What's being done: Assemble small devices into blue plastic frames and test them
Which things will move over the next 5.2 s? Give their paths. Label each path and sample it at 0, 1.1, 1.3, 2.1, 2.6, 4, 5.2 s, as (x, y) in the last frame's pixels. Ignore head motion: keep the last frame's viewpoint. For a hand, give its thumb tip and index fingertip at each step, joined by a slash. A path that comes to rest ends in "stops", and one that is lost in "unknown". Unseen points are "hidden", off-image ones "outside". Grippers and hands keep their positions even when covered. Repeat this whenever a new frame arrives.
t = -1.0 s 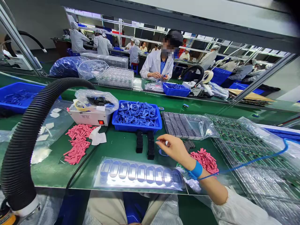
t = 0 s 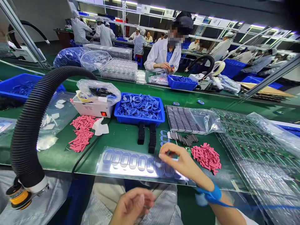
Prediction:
dark LCD glass panel: hidden (166, 201) (167, 201) (158, 189) hidden (179, 210) (175, 196)
left hand: (144, 193)/(154, 189) (169, 214)/(170, 194) (173, 214)/(172, 194) (163, 197)/(159, 184) (181, 224)/(172, 198) outside/(182, 205) (181, 208)/(170, 174)
right hand: (159, 155)/(162, 160) (174, 192)/(172, 197) (174, 193)/(173, 199) (199, 179)/(199, 176) (176, 212)/(171, 196) (186, 202)/(185, 207) (201, 179)/(200, 175)

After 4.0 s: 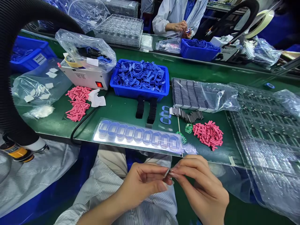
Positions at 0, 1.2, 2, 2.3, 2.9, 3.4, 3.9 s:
dark LCD glass panel: (166, 175) (165, 164) (182, 142) (186, 136) (187, 135) (197, 134) (172, 155)
blue plastic frame: hidden hidden hidden hidden hidden (165, 103) (164, 174)
left hand: (170, 189)/(170, 171) (169, 173)/(163, 145) (175, 161)/(179, 128) (147, 95)/(147, 89) (150, 80)/(148, 84) (165, 105)/(168, 97) (170, 184)/(167, 179)
right hand: (175, 170)/(173, 173) (195, 152)/(196, 149) (177, 154)/(177, 147) (189, 140)/(189, 136) (190, 139)/(189, 133) (200, 137)/(199, 134) (173, 168)/(180, 156)

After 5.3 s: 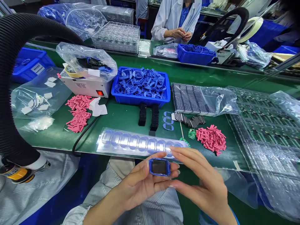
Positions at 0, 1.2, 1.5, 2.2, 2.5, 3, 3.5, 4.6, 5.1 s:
dark LCD glass panel: (159, 167) (151, 172) (150, 176) (153, 178) (153, 177) (156, 179) (156, 181) (150, 179) (164, 173)
blue plastic frame: (159, 167) (151, 172) (150, 176) (153, 178) (153, 177) (156, 179) (156, 181) (150, 179) (164, 173)
white backlight panel: hidden hidden hidden (190, 118) (199, 117) hidden hidden hidden (193, 116)
white backlight panel: hidden hidden hidden hidden hidden hidden hidden (174, 112) (172, 162)
left hand: (150, 164)/(166, 155) (147, 173)/(152, 163) (146, 178)/(152, 166) (150, 178)/(156, 168) (150, 177)/(155, 167) (151, 181)/(157, 169) (152, 181)/(158, 170) (145, 180)/(152, 169) (156, 170)/(169, 165)
right hand: (170, 180)/(171, 154) (188, 122)/(193, 119) (185, 124)/(188, 118) (186, 122)/(188, 115) (194, 121)/(198, 115) (195, 125)/(200, 118) (192, 120)/(191, 110) (173, 116)/(173, 110) (175, 166)/(167, 156)

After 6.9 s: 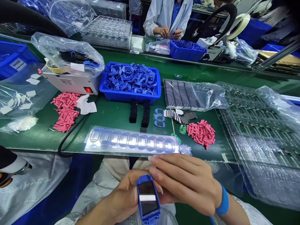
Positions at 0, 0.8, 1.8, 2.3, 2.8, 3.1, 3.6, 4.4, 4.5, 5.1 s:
dark LCD glass panel: (148, 198) (148, 190) (144, 183) (136, 194) (57, 223) outside (45, 177) (52, 181) (58, 185) (121, 185)
blue plastic frame: (148, 199) (148, 191) (144, 184) (136, 195) (56, 224) outside (45, 178) (52, 181) (58, 185) (121, 186)
white backlight panel: hidden hidden (156, 172) (152, 178) (112, 184) (48, 174) (62, 173) (55, 199) (57, 206) (138, 166)
left hand: (136, 194)/(154, 188) (138, 183)/(156, 184) (135, 177)/(153, 178) (126, 187)/(148, 189) outside/(64, 208) outside (44, 177)/(48, 172) (52, 180)/(58, 172) (55, 184)/(65, 175) (114, 187)/(129, 174)
right hand: (166, 198)/(151, 174) (172, 190)/(155, 170) (188, 152)/(191, 148) (176, 172)/(171, 177) (116, 186)/(104, 175) (50, 174)/(48, 174) (62, 172)/(58, 174) (47, 203)/(57, 205) (51, 209)/(63, 210) (141, 165)/(140, 179)

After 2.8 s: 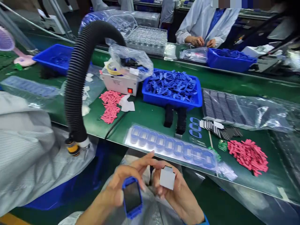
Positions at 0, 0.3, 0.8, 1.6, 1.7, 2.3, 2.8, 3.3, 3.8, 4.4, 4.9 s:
dark LCD glass panel: (132, 196) (68, 220) (91, 156) (96, 160) (101, 165) (177, 182) (204, 186) (206, 186) (200, 177) (200, 172) hidden
blue plastic frame: (132, 197) (68, 220) (91, 157) (96, 160) (101, 165) (177, 183) (204, 186) (206, 186) (200, 177) (201, 174) (201, 179)
white backlight panel: (167, 178) (98, 154) (100, 156) (104, 177) (108, 183) (188, 169) (216, 179) (230, 171) (230, 176) (204, 182) (203, 178)
left hand: (109, 198)/(131, 186) outside/(81, 200) (90, 156)/(92, 153) (96, 160)/(99, 154) (100, 164)/(105, 159) (173, 182)/(181, 174) (198, 178)/(204, 174) (198, 179)/(206, 172) (192, 174)/(197, 162) (203, 181)/(200, 163) (202, 178)/(200, 165)
right hand: (176, 181)/(155, 168) (101, 154)/(96, 154) (100, 156)/(96, 157) (101, 178)/(103, 182) (108, 184)/(110, 188) (194, 169)/(191, 182) (222, 189)/(210, 168) (239, 176)/(220, 161) (245, 183)/(229, 170) (204, 194)/(212, 184) (210, 199)/(208, 182)

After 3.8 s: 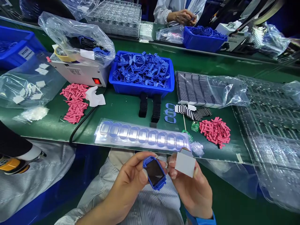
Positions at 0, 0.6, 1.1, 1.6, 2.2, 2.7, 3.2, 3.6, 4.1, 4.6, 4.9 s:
dark LCD glass panel: (154, 173) (156, 167) hidden hidden hidden hidden hidden hidden hidden hidden hidden
blue plastic frame: (154, 173) (157, 168) (162, 170) (165, 172) (170, 173) (167, 171) (166, 171) (164, 166) (167, 170) (166, 169) (166, 168)
white backlight panel: (185, 163) (165, 173) (163, 169) (166, 171) (171, 172) (168, 169) (167, 170) (164, 164) (167, 169) (166, 168) (167, 166)
pink rubber connector strip: hidden hidden hidden hidden hidden hidden (218, 141) (214, 150) (177, 175) (171, 178) (170, 177)
left hand: (146, 171)/(154, 156) (157, 176)/(156, 157) (160, 171)/(162, 156) (161, 167)/(166, 158) (167, 170)/(169, 161) (163, 165)/(166, 158) (162, 165)/(165, 158) (160, 161)/(164, 154) (161, 166)/(166, 156) (161, 166)/(165, 155) (162, 166)/(163, 154)
right hand: (197, 169)/(185, 158) (166, 183)/(168, 175) (170, 188)/(167, 172) (178, 191)/(170, 187) (184, 188)/(177, 184) (218, 157)/(218, 154) (219, 143)/(219, 143) (217, 154)/(217, 153) (187, 174)/(182, 177) (185, 187)/(175, 177) (182, 196)/(173, 181)

